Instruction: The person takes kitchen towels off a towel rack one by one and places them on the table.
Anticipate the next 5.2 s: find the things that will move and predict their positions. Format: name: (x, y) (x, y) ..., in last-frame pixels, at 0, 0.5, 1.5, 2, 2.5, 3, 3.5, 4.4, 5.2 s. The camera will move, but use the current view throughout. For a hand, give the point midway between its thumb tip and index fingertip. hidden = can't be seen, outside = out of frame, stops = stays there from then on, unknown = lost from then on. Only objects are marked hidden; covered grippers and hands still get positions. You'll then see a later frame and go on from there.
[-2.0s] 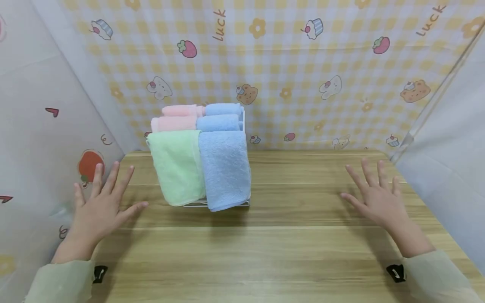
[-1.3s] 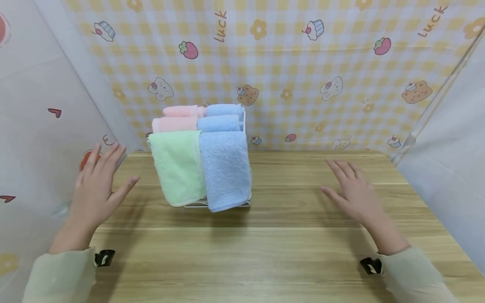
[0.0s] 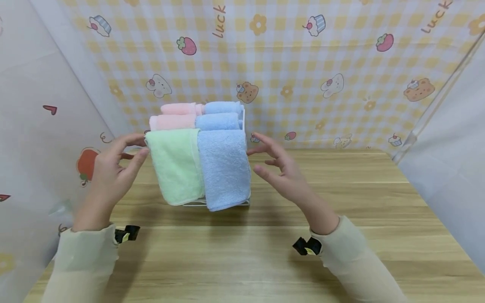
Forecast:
blue towel: (225, 167) (225, 167) (225, 168) (225, 164) (227, 158) (229, 146) (232, 132) (267, 101) (302, 114)
right hand: (249, 149) (234, 144) (220, 143) (220, 142) (223, 141) (232, 125) (243, 114) (292, 87) (319, 102)

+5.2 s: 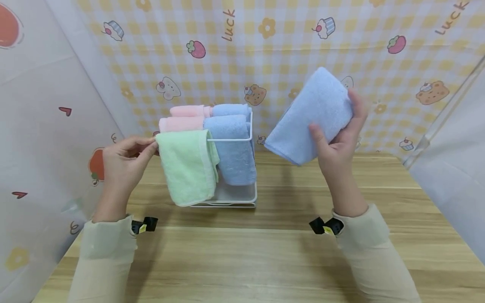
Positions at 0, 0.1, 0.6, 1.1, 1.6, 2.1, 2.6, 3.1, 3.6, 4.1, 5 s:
blue towel: (311, 117) (309, 123) (306, 145) (292, 162) (280, 172) (279, 172) (281, 178) (276, 176) (274, 174) (271, 174) (273, 178)
right hand: (329, 105) (324, 112) (310, 135) (292, 146) (274, 155) (276, 153) (278, 157) (271, 157) (271, 157) (280, 154) (273, 176)

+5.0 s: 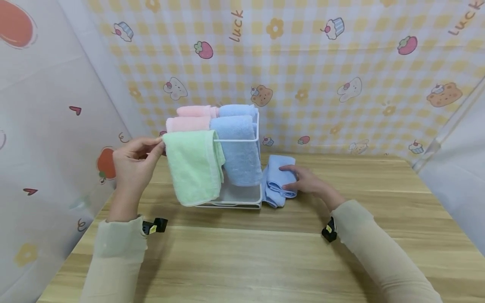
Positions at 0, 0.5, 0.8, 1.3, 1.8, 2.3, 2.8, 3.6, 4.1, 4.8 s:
right hand: (279, 178) (286, 173) (291, 169) (281, 168) (253, 167) (223, 157) (208, 152) (191, 138) (185, 140) (194, 146)

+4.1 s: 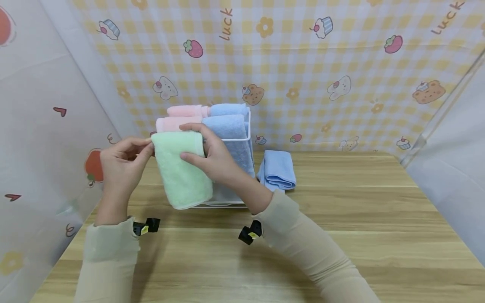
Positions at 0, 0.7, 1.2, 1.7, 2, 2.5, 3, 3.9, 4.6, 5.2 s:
light green towel: (183, 168) (189, 164) (218, 159) (226, 157) (230, 139) (259, 115) (301, 112) (319, 155) (320, 177) (314, 175)
right hand: (176, 140) (185, 147) (214, 144) (228, 137) (244, 124) (283, 107) (318, 105) (324, 141) (319, 156) (307, 156)

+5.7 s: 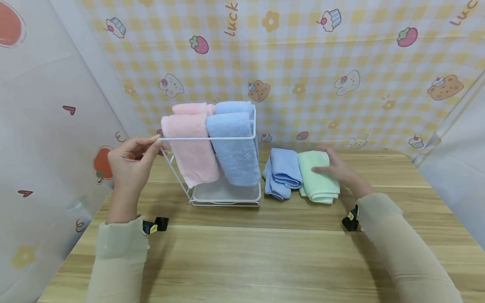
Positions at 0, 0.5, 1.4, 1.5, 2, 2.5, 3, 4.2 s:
left hand: (156, 140) (156, 139) (156, 139) (156, 139) (156, 140) (164, 156) (164, 158) (169, 161)
right hand: (313, 158) (311, 161) (318, 156) (319, 152) (294, 135) (259, 112) (235, 117) (229, 120)

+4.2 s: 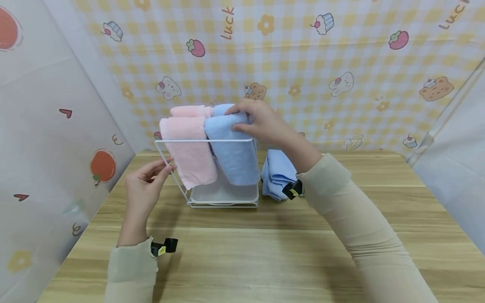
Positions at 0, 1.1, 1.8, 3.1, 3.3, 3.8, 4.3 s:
blue towel: (233, 148) (231, 137) (233, 122) (262, 110) (270, 111) (293, 114) (314, 121)
right hand: (226, 121) (227, 108) (243, 93) (300, 110) (308, 114) (330, 112) (354, 115)

